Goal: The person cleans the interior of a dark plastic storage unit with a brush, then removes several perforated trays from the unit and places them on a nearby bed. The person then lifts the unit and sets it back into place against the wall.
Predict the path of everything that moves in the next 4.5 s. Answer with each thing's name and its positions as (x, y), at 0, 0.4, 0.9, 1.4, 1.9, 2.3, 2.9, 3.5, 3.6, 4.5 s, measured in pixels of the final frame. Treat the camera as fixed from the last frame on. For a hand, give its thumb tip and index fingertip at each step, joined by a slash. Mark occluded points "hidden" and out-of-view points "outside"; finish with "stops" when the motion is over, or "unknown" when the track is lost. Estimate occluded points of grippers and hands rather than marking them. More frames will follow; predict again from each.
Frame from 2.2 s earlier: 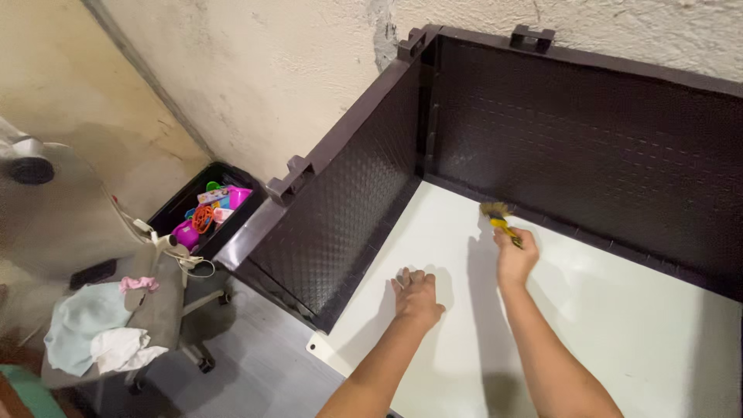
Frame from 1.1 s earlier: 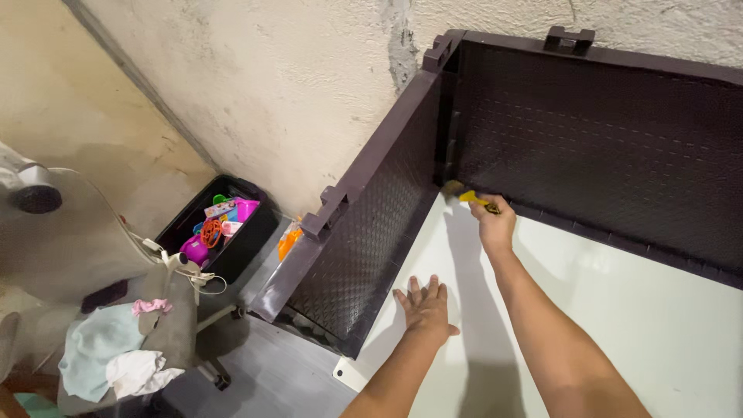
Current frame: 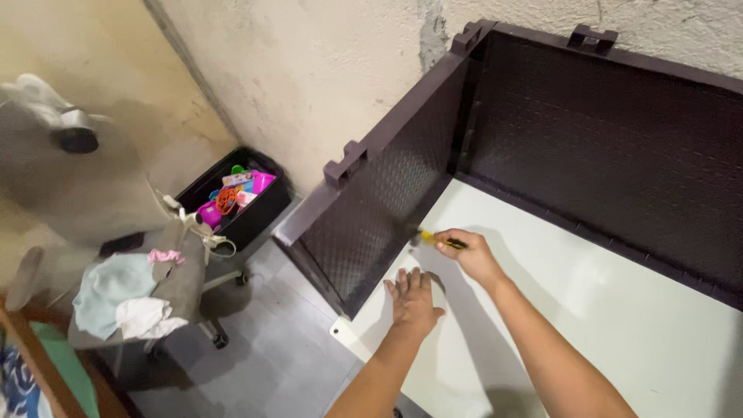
yellow-handled paintbrush: (432, 238) (422, 260) (405, 288) (386, 334) (348, 375) (409, 316) (451, 349) outside outside outside
left hand: (441, 314)/(423, 273) (415, 311)/(417, 286) (402, 335)/(401, 326) (400, 375)/(396, 356) (401, 382)/(390, 365) (399, 386)/(386, 368) (348, 373)/(326, 337) (362, 376)/(367, 347) (361, 381)/(367, 350) (356, 377)/(365, 348)
right hand: (438, 244)/(435, 237) (433, 272)/(428, 261) (415, 306)/(407, 299) (400, 355)/(393, 350) (365, 391)/(357, 380) (423, 331)/(417, 321) (449, 373)/(444, 364) outside outside outside

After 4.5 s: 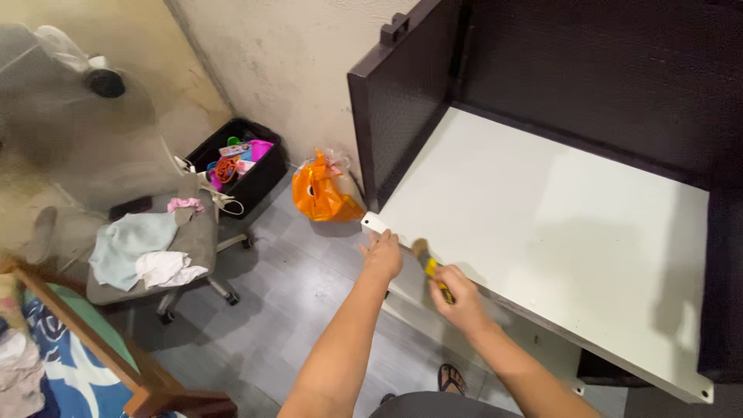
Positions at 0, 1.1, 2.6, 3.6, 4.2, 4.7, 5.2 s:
yellow-handled paintbrush: (432, 268) (623, 385) (504, 295) (400, 240) (395, 161) (399, 183) (435, 129)
left hand: (391, 254)/(393, 235) (468, 281)/(468, 253) (451, 257)/(458, 237) (383, 231)/(382, 218) (389, 200)/(362, 178) (361, 164)/(369, 155) (393, 153)/(369, 141)
right hand: (433, 284)/(437, 280) (623, 400)/(624, 391) (505, 311)/(506, 307) (406, 254)/(404, 247) (404, 179)/(403, 166) (406, 203)/(409, 200) (446, 153)/(447, 146)

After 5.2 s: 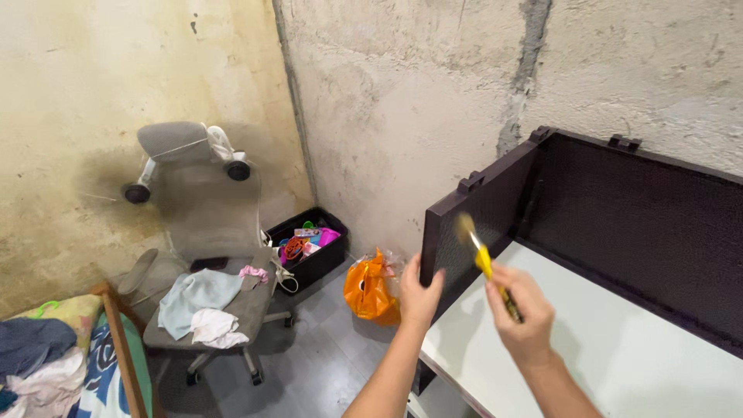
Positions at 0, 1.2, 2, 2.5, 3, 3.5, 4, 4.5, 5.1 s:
yellow-handled paintbrush: (484, 261) (526, 185) (547, 150) (561, 138) (568, 123) (601, 134) outside outside outside
left hand: (442, 271)/(421, 254) (464, 201)/(455, 169) (497, 180)/(486, 164) (523, 166)/(514, 148) (523, 164)/(514, 150) (524, 162)/(517, 145) (546, 188)/(546, 155) (682, 252)/(683, 208) outside
right hand: (493, 287)/(494, 280) (547, 193)/(544, 186) (548, 169)/(552, 156) (565, 155)/(571, 142) (567, 131)/(574, 121) (605, 142)/(612, 134) outside outside outside

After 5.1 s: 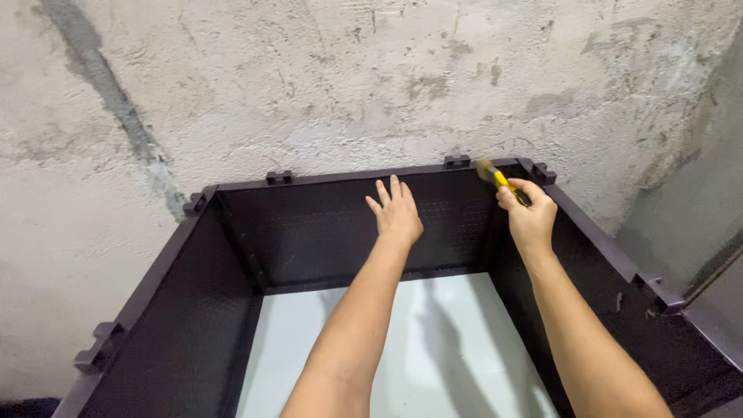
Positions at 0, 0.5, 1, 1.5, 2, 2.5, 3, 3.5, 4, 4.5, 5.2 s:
yellow-handled paintbrush: (500, 180) (512, 196) (494, 218) (462, 280) (475, 246) (452, 266) (448, 237) (446, 211) (431, 281) (418, 206) (416, 220)
left hand: (411, 218)/(400, 181) (415, 225)/(408, 186) (390, 323)/(387, 285) (408, 338)/(399, 301) (392, 354)/(389, 318) (391, 350)/(387, 312) (405, 325)/(396, 290) (413, 307)/(401, 273) (408, 306)/(395, 271) (391, 299)/(381, 273) (387, 300)/(377, 274)
right hand: (500, 188)/(504, 181) (511, 208)/(520, 198) (487, 245)/(494, 231) (461, 294)/(463, 281) (470, 269)/(474, 257) (453, 282)/(457, 269) (445, 260)/(446, 247) (445, 235)/(446, 224) (432, 297)/(431, 285) (417, 236)/(418, 224) (416, 248)/(417, 235)

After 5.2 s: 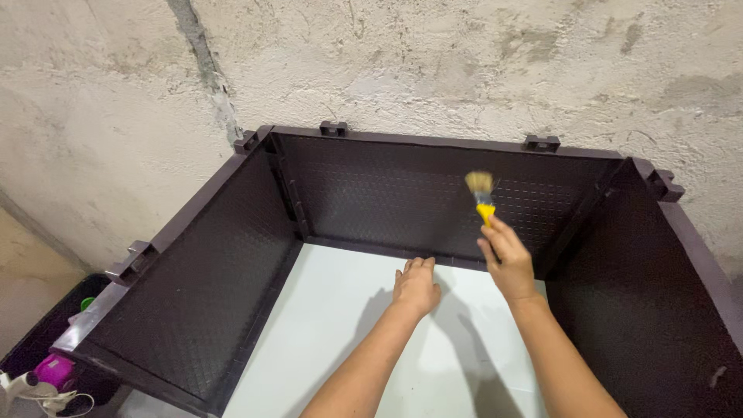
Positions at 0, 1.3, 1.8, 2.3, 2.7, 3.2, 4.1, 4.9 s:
yellow-handled paintbrush: (485, 210) (456, 195) (440, 246) (431, 250) (427, 188) (415, 265) (401, 242) (374, 172)
left hand: (434, 288)/(429, 258) (420, 289)/(414, 261) (414, 289)/(412, 263) (413, 292)/(409, 266) (410, 294)/(405, 268) (401, 292)/(397, 270) (384, 297)/(386, 276) (390, 288)/(381, 294)
right hand: (479, 241)/(482, 228) (448, 228)/(452, 211) (437, 274)/(437, 262) (430, 269)/(432, 253) (424, 221)/(428, 203) (418, 284)/(415, 270) (406, 265)/(402, 254) (379, 208)/(376, 190)

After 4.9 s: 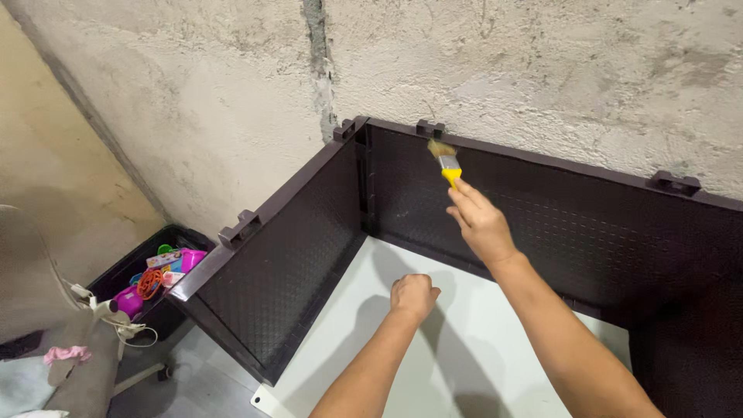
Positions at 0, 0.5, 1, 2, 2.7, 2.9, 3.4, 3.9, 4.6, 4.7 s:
yellow-handled paintbrush: (452, 174) (437, 265) (414, 173) (403, 177) (399, 245) (400, 244) (416, 246) (425, 261) (471, 271) (472, 276)
left hand: (437, 292)/(427, 296) (428, 288)/(421, 284) (418, 281)/(412, 265) (394, 280)/(392, 266) (388, 288)/(386, 273) (390, 291)/(387, 276) (397, 295)/(396, 279) (410, 301)/(407, 285) (413, 304)/(415, 294) (416, 305)/(418, 294)
right hand: (449, 211)/(451, 192) (442, 279)/(438, 272) (415, 208)/(415, 189) (401, 214)/(403, 198) (400, 260)/(399, 247) (407, 245)/(407, 241) (417, 257)/(421, 247) (429, 265)/(430, 256) (473, 276)/(473, 267) (479, 279)/(478, 271)

